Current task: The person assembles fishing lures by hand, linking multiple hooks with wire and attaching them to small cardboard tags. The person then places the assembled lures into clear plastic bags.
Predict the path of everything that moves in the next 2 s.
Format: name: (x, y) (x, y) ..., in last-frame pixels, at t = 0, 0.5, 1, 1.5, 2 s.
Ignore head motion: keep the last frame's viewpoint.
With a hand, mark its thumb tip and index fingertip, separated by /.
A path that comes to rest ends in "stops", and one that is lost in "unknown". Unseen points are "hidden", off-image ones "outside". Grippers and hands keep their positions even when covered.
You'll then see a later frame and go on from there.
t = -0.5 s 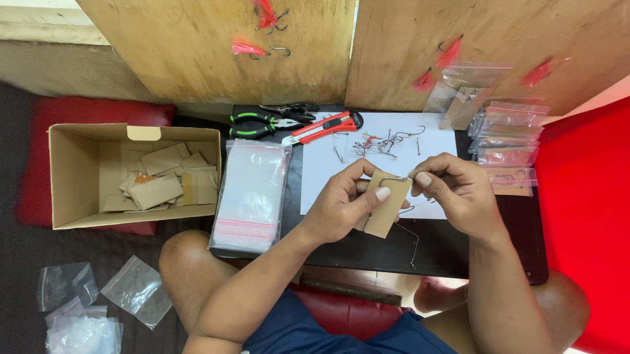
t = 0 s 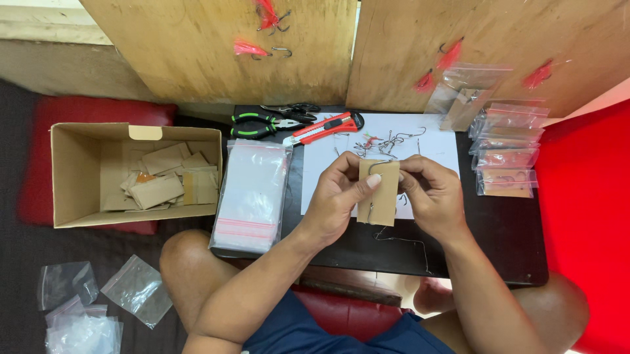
small brown cardboard tag: (379, 194) (382, 189) (384, 186) (369, 182) (371, 188)
wire-linked fishing hook rig: (375, 169) (380, 170) (382, 170) (365, 166) (362, 171)
left hand: (376, 176)/(369, 175) (387, 183)/(378, 170) (385, 179)/(383, 156) (370, 165)/(371, 155) (365, 171)/(374, 159)
right hand: (399, 171)/(393, 170) (392, 176)/(391, 173) (393, 174)/(394, 178) (384, 181)/(379, 160) (391, 184)/(386, 185)

